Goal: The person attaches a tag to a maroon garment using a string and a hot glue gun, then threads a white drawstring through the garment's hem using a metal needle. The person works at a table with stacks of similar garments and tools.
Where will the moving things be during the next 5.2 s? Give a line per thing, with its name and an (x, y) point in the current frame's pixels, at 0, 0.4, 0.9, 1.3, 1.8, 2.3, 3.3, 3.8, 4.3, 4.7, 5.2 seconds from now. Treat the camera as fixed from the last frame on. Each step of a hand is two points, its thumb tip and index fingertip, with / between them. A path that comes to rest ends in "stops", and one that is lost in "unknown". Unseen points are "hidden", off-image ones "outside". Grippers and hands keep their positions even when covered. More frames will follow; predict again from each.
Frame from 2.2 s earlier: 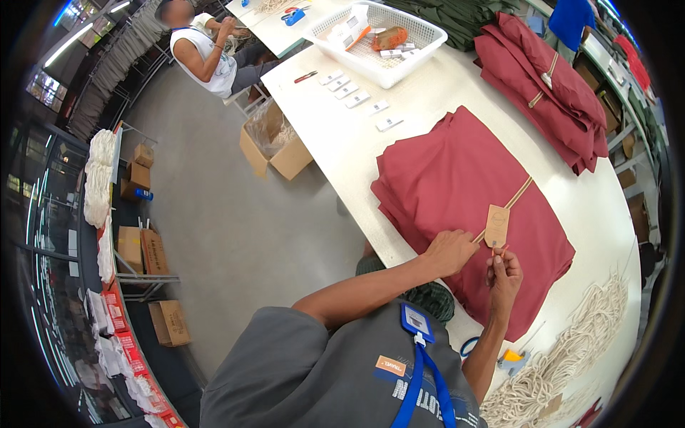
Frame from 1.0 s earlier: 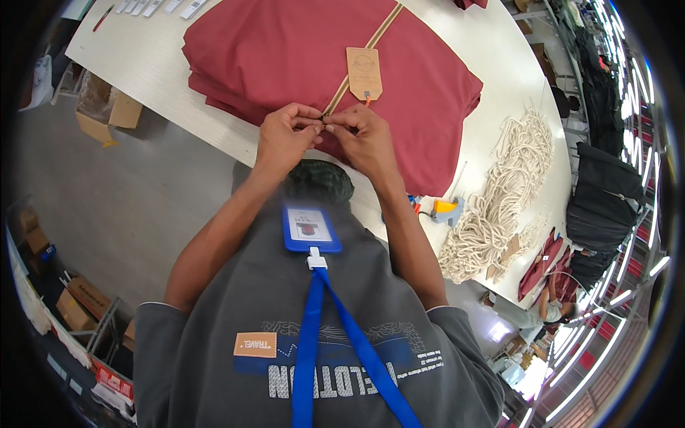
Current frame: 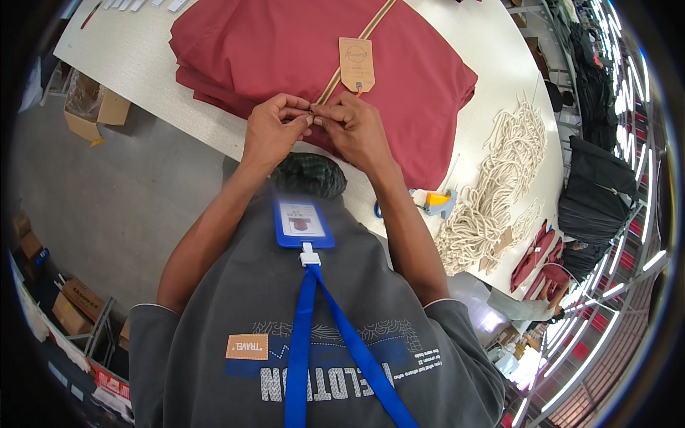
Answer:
brown cardboard hang tag with orange string: (356, 64) (356, 64) (355, 64) (356, 64) (355, 64) (355, 64) (323, 89) (325, 90) (325, 112) (314, 116) (298, 117)
left hand: (308, 115)/(307, 105) (308, 115)/(308, 115) (309, 113)/(309, 114) (308, 116)/(308, 113) (307, 115)/(307, 113) (297, 124)/(297, 125) (285, 140)/(282, 145) (278, 140)/(278, 141) (276, 121)/(276, 128) (279, 124)/(280, 130) (258, 119)/(263, 123)
right hand: (320, 118)/(314, 107) (319, 120)/(311, 105) (319, 121)/(315, 108) (321, 121)/(321, 115) (319, 121)/(317, 116) (324, 112)/(318, 105) (319, 99)/(348, 87) (334, 97)/(341, 98) (337, 112)/(329, 108) (330, 117)/(321, 111) (330, 117)/(314, 108)

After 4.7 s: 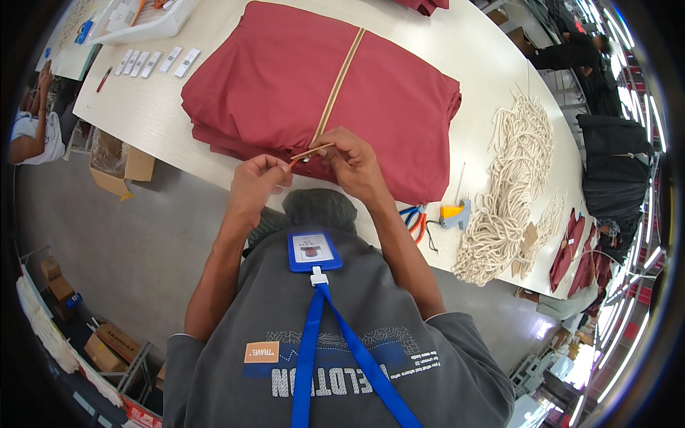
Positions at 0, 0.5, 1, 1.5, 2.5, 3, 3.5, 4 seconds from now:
brown cardboard hang tag with orange string: (311, 152) (298, 155) (291, 164) (292, 154) (273, 158) (268, 160) (257, 164) (258, 156)
left hand: (283, 164)/(286, 169) (265, 162)/(270, 165) (259, 151)/(263, 154) (263, 150)/(267, 156) (256, 145)/(257, 154) (252, 155)/(253, 161) (253, 157)/(251, 162) (258, 146)/(260, 138)
right hand: (326, 150)/(315, 146) (325, 151)/(308, 145) (322, 160)/(304, 152) (320, 150)/(307, 144) (306, 160)/(297, 152) (293, 160)/(290, 154) (278, 165)/(281, 160) (276, 158)/(276, 155)

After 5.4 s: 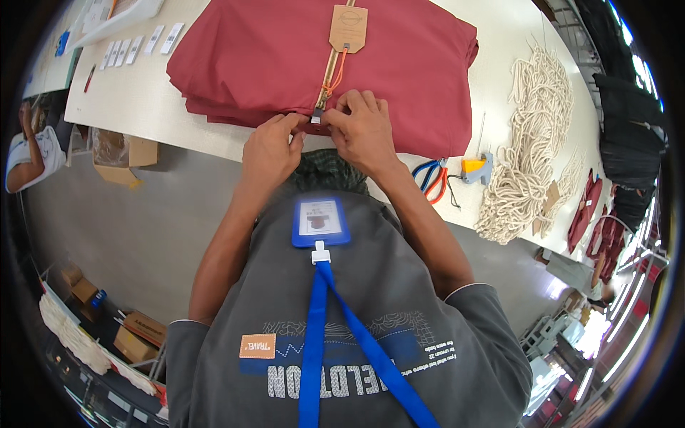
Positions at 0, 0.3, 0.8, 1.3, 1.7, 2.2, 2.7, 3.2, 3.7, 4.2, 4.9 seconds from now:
white barcode label: (134, 49) (134, 49) (134, 49) (134, 49) (134, 49) (134, 49) (134, 49) (133, 50) (178, 59) (304, 112) (381, 175)
left hand: (301, 133)/(302, 116) (306, 129)/(304, 114) (315, 109)/(315, 113) (327, 76)/(319, 85) (318, 89)/(315, 84) (247, 82)/(249, 82) (145, 64)/(133, 65) (144, 62)/(136, 63) (188, 93)/(184, 75) (287, 86)/(292, 86) (341, 142)/(343, 134)
right hand: (337, 127)/(328, 120) (338, 125)/(332, 121) (330, 131)/(328, 123) (329, 94)/(336, 89) (332, 97)/(337, 96) (332, 116)/(338, 111) (337, 130)/(339, 121) (323, 143)/(326, 136) (210, 80)/(217, 72) (365, 140)/(365, 134) (471, 166)/(473, 178)

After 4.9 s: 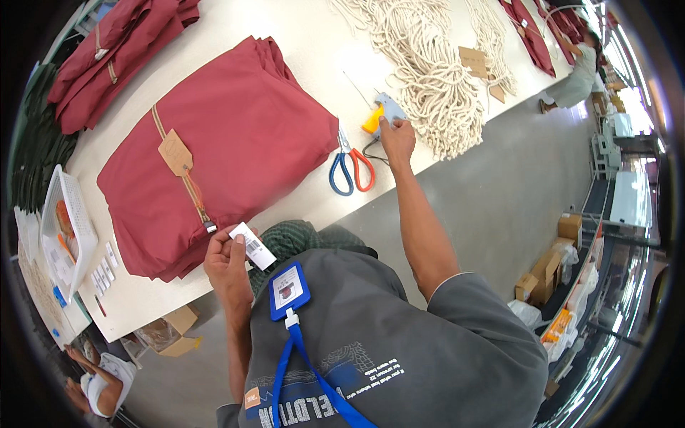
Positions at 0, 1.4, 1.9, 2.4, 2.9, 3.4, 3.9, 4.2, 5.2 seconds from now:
white barcode label: (253, 246) (185, 251) (208, 284) (226, 293) (237, 249) (233, 247) (230, 248) stops
grey tagging gun with yellow trigger: (385, 113) (242, 231) (249, 265) (253, 273) (266, 237) (263, 234) (258, 234) (257, 233) (252, 226)
maroon zippered garment: (209, 155) (209, 155) (209, 155) (209, 155) (222, 174) (223, 174) (224, 176) (225, 175) (232, 170)
left hand: (238, 233)/(237, 225) (194, 226)/(188, 220) (222, 267)/(216, 262) (233, 278)/(231, 270) (215, 225)/(212, 225) (219, 228)/(216, 227) (217, 224)/(218, 228) (214, 218)/(220, 226) (222, 225)/(229, 226)
right hand: (381, 119)/(396, 123) (247, 206)/(233, 219) (248, 245)/(243, 249) (246, 240)/(241, 253) (268, 192)/(251, 224) (259, 195)/(248, 220) (253, 194)/(245, 225) (253, 192)/(244, 225) (240, 188)/(241, 220)

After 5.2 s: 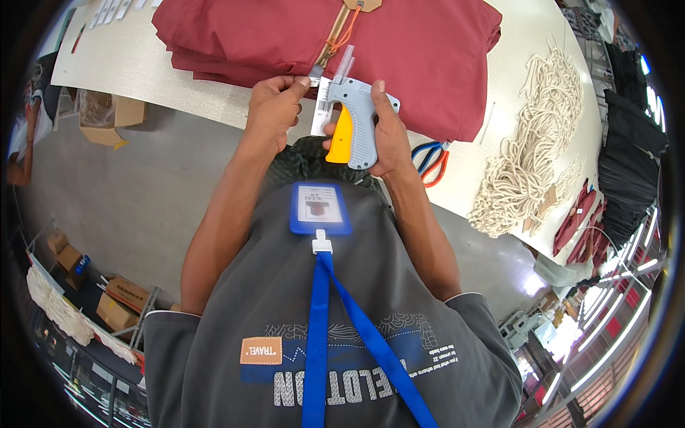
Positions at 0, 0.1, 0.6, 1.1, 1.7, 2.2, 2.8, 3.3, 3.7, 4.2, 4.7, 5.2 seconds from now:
white barcode label: (321, 107) (321, 108) (323, 110) (322, 110) (314, 110) (311, 110) (307, 113) (305, 115) (306, 118) (301, 119) (281, 110) (289, 135)
grey tagging gun with yellow trigger: (356, 119) (358, 119) (362, 119) (359, 119) (349, 117) (348, 116) (345, 117) (344, 118) (340, 118) (335, 119) (430, 178) (477, 173)
left hand: (308, 78)/(308, 85) (308, 79)/(309, 85) (308, 79)/(312, 83) (306, 80)/(310, 83) (295, 82)/(291, 81) (295, 87)/(290, 86) (291, 86)/(288, 85) (291, 91)/(285, 88) (297, 96)/(293, 92) (291, 88)/(292, 88) (271, 90)/(278, 87) (285, 148)/(278, 142)
right hand: (384, 81)/(334, 97) (385, 80)/(337, 95) (386, 80)/(338, 96) (381, 80)/(337, 99) (376, 82)/(324, 103) (371, 81)/(321, 102) (369, 80)/(319, 103) (364, 81)/(317, 104) (358, 78)/(311, 104) (350, 80)/(309, 112) (472, 157)/(414, 142) (486, 170)/(482, 164)

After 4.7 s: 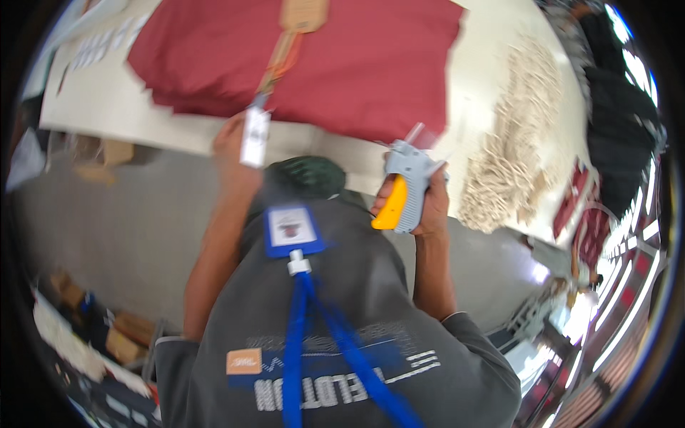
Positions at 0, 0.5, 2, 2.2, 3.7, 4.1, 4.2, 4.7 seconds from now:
white barcode label: (255, 137) (265, 161) (285, 51) stops
grey tagging gun with yellow trigger: (407, 184) (462, 171) hidden (462, 172) stops
maroon zippered garment: (302, 56) (302, 56) (312, 40) (304, 55) (307, 37) (302, 45) stops
white drawstring: hidden hidden hidden hidden (579, 223) (574, 257) (571, 270) (506, 400)
left hand: (243, 120)/(250, 115) (260, 174)/(254, 169) (216, 0)/(210, 11) (215, 213)/(196, 207) (219, 65)/(205, 65) (543, 78)/(564, 58) (564, 217)/(619, 181) (370, 277)/(363, 282)
right hand: (444, 156)/(384, 151) (469, 167)/(465, 161) (350, 7)/outside (332, 15)/outside (632, 277)/(630, 272) unknown

